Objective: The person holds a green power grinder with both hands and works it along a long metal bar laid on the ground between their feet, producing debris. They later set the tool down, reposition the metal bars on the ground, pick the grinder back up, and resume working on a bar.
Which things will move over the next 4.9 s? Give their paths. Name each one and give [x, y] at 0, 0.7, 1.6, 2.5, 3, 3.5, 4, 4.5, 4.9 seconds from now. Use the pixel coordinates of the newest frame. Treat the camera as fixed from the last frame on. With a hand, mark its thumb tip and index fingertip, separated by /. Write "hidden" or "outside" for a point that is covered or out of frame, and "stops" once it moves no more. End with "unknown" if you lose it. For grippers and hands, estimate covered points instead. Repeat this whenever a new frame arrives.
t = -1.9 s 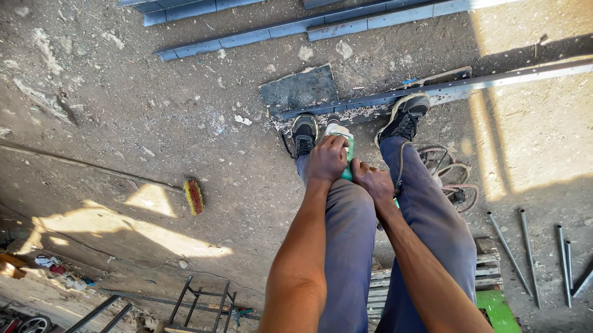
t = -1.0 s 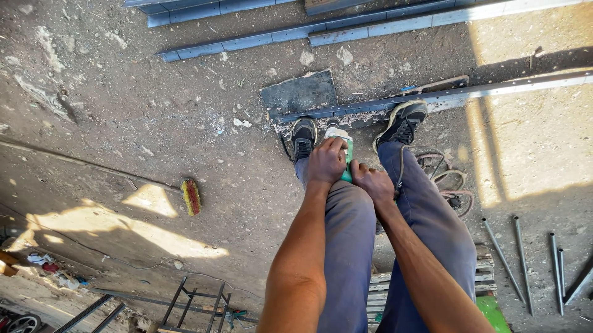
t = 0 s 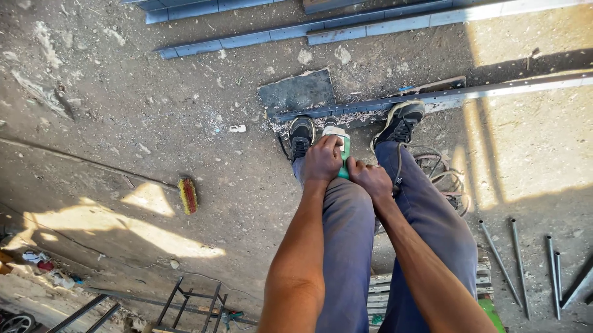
green power tool: [339, 148] [338, 174] [311, 159] [313, 158] stops
left hand: [336, 147]/[341, 146] [328, 164]/[333, 161] [306, 153]/[306, 147] [303, 151]/[307, 145] [298, 148]/[306, 144] [299, 149]/[307, 146] [306, 152]/[309, 148] [311, 160]/[315, 157] [315, 162]/[318, 159]
right hand: [357, 168]/[357, 171] [347, 206]/[352, 192] [317, 189]/[322, 180] [320, 191]/[325, 178] [320, 190]/[326, 177] [320, 190]/[326, 177] [320, 189]/[327, 175] [325, 192]/[328, 182] [330, 190]/[333, 181]

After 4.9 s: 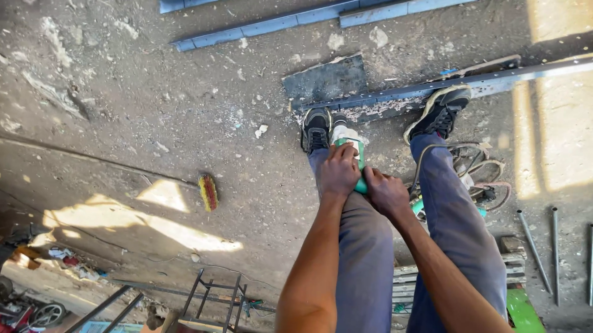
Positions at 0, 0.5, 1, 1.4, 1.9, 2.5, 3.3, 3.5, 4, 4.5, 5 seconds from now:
left hand: [352, 159]/[356, 157] [346, 154]/[352, 152] [343, 149]/[349, 148] [337, 146]/[344, 146] [333, 145]/[341, 145] [338, 145]/[345, 145] stops
right hand: [369, 189]/[371, 179] [371, 181]/[371, 173] [370, 174]/[367, 172] [361, 174]/[361, 170] [356, 173]/[356, 169] [354, 175]/[356, 170] [357, 175]/[357, 170] stops

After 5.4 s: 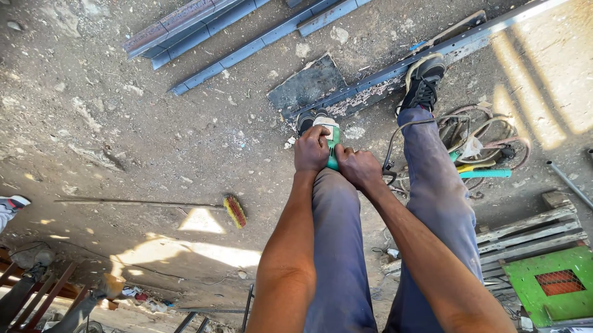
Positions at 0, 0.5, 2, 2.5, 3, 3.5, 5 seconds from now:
green power tool: [331, 137] [330, 136] [330, 137] [330, 138] [331, 138] [331, 140] [332, 154]
left hand: [321, 137]/[327, 136] [318, 137]/[325, 135] [319, 137]/[327, 135] [319, 138]/[326, 135] [319, 137]/[327, 135] [320, 138]/[327, 136] [320, 158]/[317, 162]

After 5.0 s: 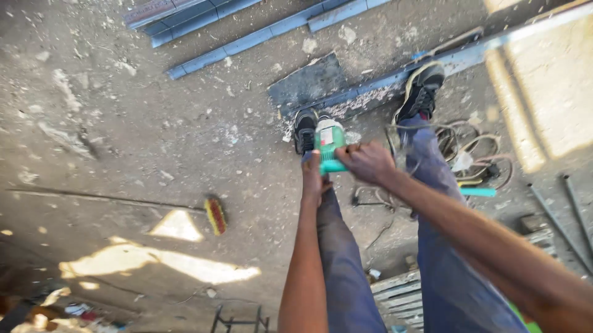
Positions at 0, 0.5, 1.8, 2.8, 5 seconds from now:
green power tool: [331, 146] [353, 205] [353, 252] [475, 114] [468, 108]
long metal angle bar with drilled holes: [445, 63] [445, 63] [445, 63] [428, 73] outside
left hand: [319, 149]/[313, 157] [338, 167]/[357, 168] [339, 235]/[336, 220] [372, 91]/[370, 80] unknown
right hand: [354, 161]/[347, 154] [377, 242]/[381, 221] [343, 263]/[349, 218] [465, 100]/[492, 112] [559, 256]/[527, 230]

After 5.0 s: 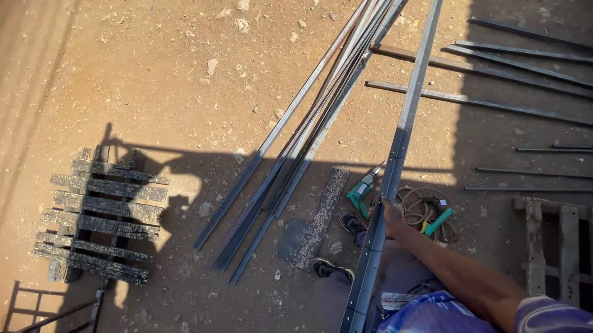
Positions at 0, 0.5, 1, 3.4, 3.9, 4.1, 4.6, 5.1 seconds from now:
long metal angle bar with drilled holes: [395, 166] [384, 187] [334, 182] hidden hidden hidden hidden hidden
long metal angle bar with marked lines: [301, 134] [301, 134] [301, 134] [307, 175] [345, 163] [344, 163] [342, 221] [334, 214]
right hand: [380, 199]/[375, 203] [374, 236]/[361, 254] [332, 188]/[328, 200] [352, 251]/[354, 254] [348, 145]/[349, 156] [348, 157]/[338, 164] [361, 157]/[350, 163] [339, 193]/[343, 194]

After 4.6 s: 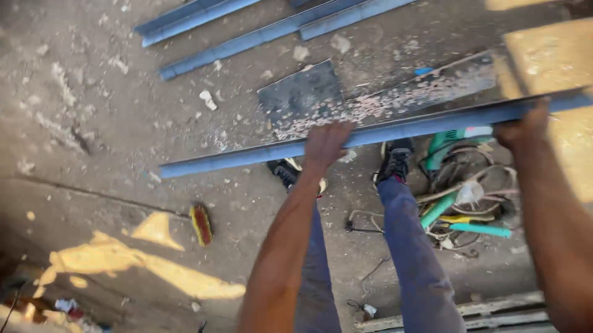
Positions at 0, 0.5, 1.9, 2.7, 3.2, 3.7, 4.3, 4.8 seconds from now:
green power tool: [456, 139] [456, 139] [477, 157] [249, 253] [241, 223] [272, 184] [260, 169] [254, 168]
long metal angle bar with marked lines: [380, 132] [375, 108] [404, 104] [415, 96] stops
left hand: [345, 152]/[350, 125] [387, 108]/[389, 100] [303, 141]/[304, 118] [238, 207]/[254, 202] [241, 178]/[253, 185] [267, 155]/[278, 162] [252, 142]/[264, 147] [248, 140]/[263, 144]
right hand: [546, 92]/[511, 77] [435, 118]/[436, 120] [468, 195]/[488, 176] [292, 277]/[292, 276] [244, 268]/[264, 219] [280, 213]/[290, 192] [274, 197]/[280, 175] [268, 197]/[277, 175]

